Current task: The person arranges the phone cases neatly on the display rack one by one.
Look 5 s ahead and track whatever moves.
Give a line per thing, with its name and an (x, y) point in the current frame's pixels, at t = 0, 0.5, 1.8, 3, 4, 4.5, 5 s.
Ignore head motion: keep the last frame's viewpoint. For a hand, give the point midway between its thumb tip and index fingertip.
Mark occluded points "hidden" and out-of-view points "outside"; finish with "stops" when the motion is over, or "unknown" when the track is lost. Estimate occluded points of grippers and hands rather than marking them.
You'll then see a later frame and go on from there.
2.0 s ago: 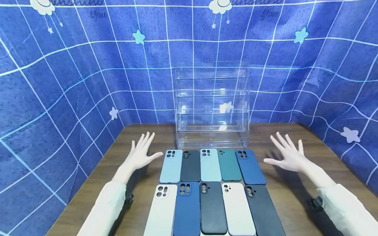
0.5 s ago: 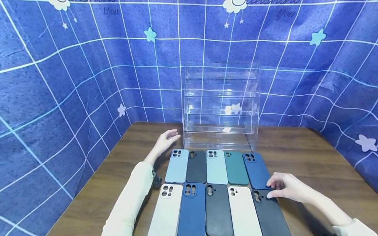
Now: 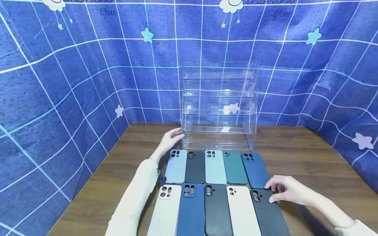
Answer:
black phone case: (269, 212) (273, 215) (296, 208) (293, 203) (287, 177) (286, 171) (283, 150)
right hand: (264, 194) (270, 198) (290, 188) (288, 185) (289, 158) (288, 151) (289, 133)

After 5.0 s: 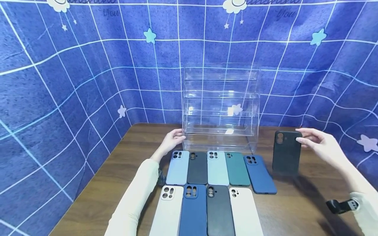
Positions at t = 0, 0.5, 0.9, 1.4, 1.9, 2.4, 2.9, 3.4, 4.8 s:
black phone case: (286, 152) (281, 130) (279, 119) (275, 102) (268, 87) (260, 77) (256, 68) (252, 59) (240, 53)
right hand: (292, 135) (290, 114) (288, 102) (285, 84) (277, 70) (270, 60) (267, 52) (263, 43) (249, 40)

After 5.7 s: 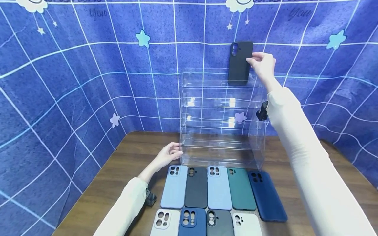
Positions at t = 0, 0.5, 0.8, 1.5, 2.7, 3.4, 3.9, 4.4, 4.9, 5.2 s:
right hand: (246, 55) (245, 57) (245, 60) (246, 65) (258, 96) (251, 135) (249, 165) (244, 184) (242, 204) (242, 213)

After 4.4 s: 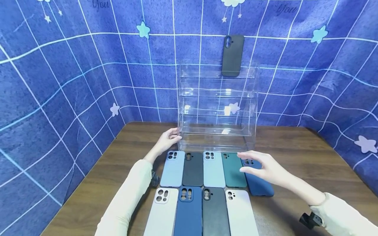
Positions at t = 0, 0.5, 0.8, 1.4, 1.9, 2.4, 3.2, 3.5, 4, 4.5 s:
pale pink phone case: (242, 214) (242, 214) (242, 214) (242, 214) (241, 215) (242, 217) (242, 210) (244, 204) (244, 200) (245, 198)
right hand: (236, 161) (234, 180) (233, 188) (233, 194) (236, 198) (239, 202) (240, 190) (238, 180) (241, 176) (241, 175)

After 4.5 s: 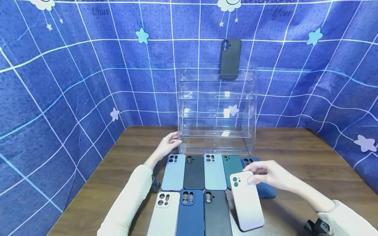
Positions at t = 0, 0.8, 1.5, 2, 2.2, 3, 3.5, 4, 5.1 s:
pale pink phone case: (247, 201) (248, 181) (244, 145) (242, 128) (241, 123) (237, 101) (232, 90) (228, 82) (215, 59)
right hand: (242, 176) (247, 160) (248, 127) (248, 108) (247, 103) (245, 81) (239, 71) (235, 63) (225, 44)

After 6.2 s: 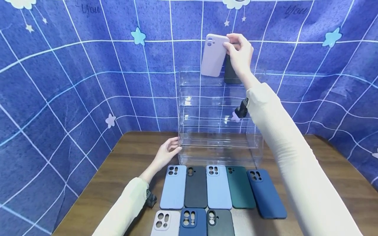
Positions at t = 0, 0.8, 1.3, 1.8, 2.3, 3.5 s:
pale pink phone case: (214, 56) (208, 62) stops
right hand: (221, 39) (215, 44) (211, 50) (218, 54) (227, 61) (245, 96)

